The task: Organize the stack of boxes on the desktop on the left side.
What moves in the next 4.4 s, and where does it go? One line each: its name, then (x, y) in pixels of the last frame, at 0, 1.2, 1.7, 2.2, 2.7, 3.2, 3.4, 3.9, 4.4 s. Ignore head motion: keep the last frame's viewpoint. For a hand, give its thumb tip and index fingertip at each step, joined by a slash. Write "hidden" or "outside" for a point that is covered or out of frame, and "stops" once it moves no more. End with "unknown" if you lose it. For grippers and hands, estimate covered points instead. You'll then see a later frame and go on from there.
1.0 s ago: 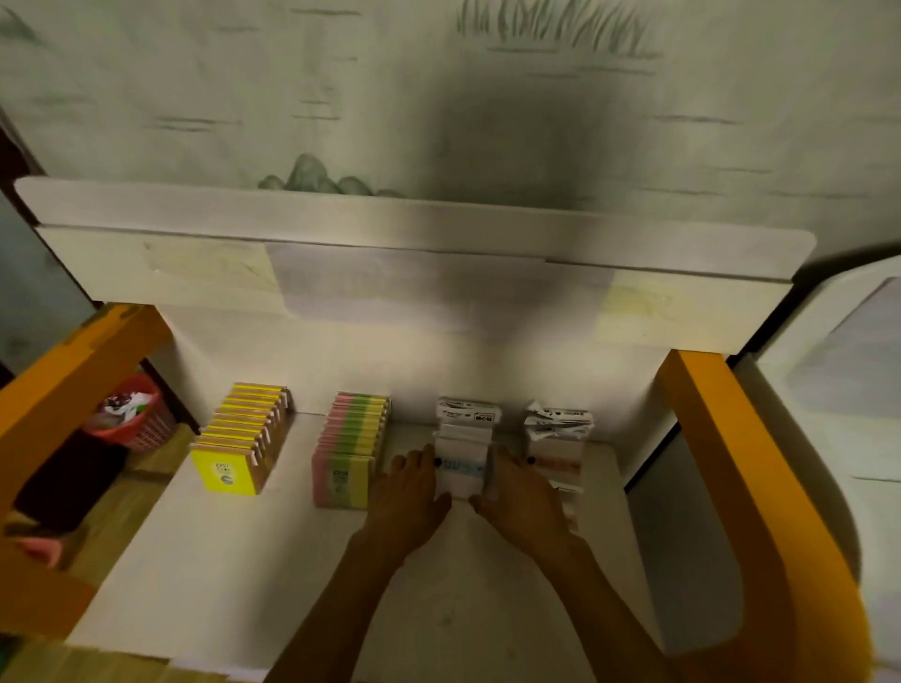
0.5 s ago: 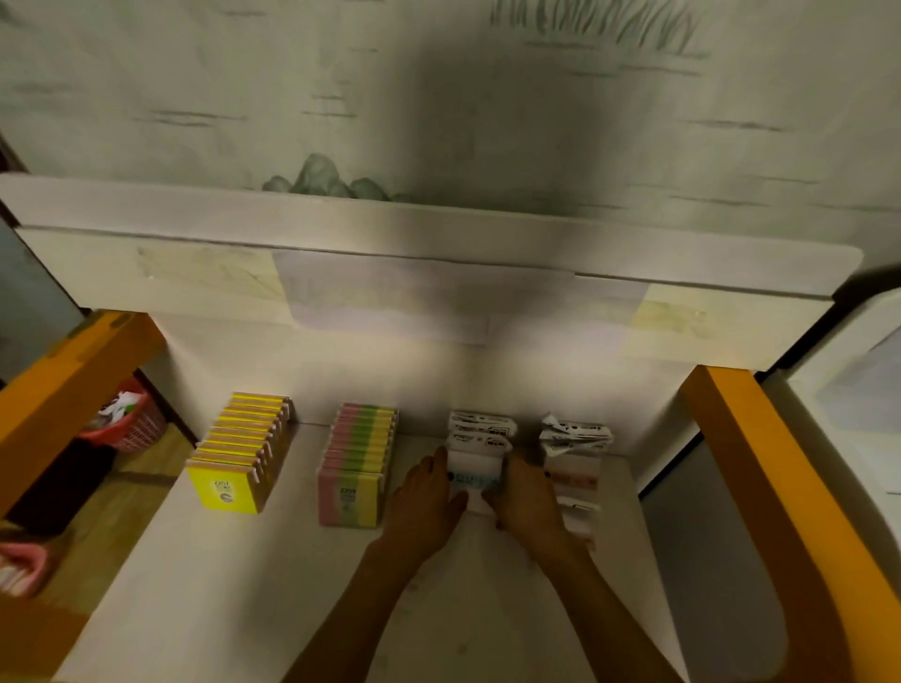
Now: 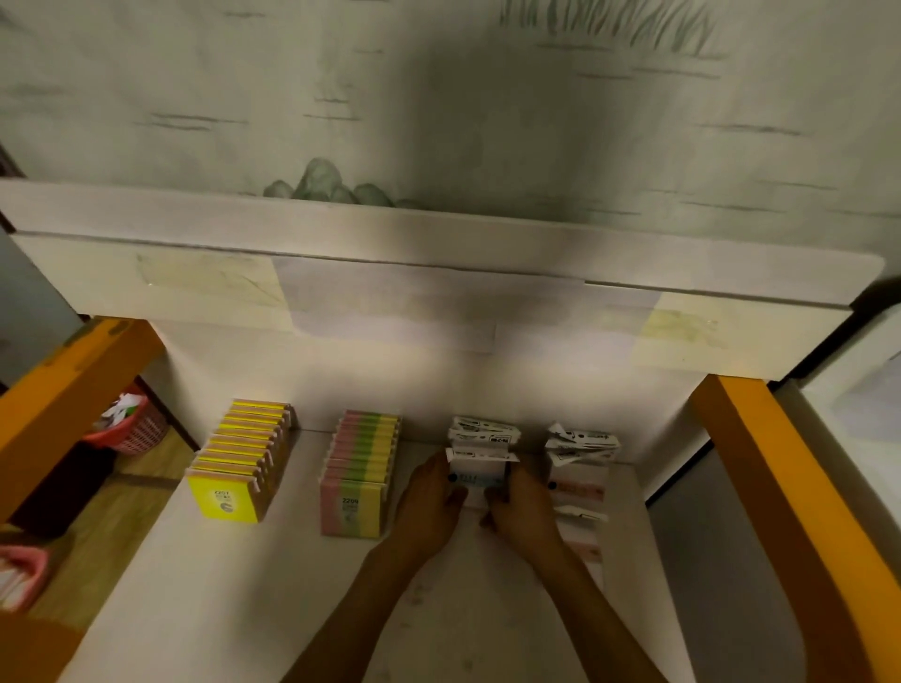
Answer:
white packet with red label: (583, 539) (583, 539) (583, 539) (571, 542) (559, 545) (562, 543) (562, 540) (569, 501) (566, 497)
left hand: (464, 487)/(458, 451) (444, 471)/(446, 455) (451, 486)/(441, 451) (471, 503)/(451, 473) (551, 557)/(525, 505) (562, 568)/(538, 531) (563, 563)/(545, 528) (557, 516)/(555, 493) (557, 502)/(541, 469)
right hand: (489, 493)/(492, 456) (479, 477)/(477, 447) (479, 490)/(478, 453) (514, 511)/(524, 471) (580, 544)/(587, 533) (569, 568)/(592, 546) (571, 566)/(591, 539) (594, 519)/(600, 494) (589, 518)/(608, 486)

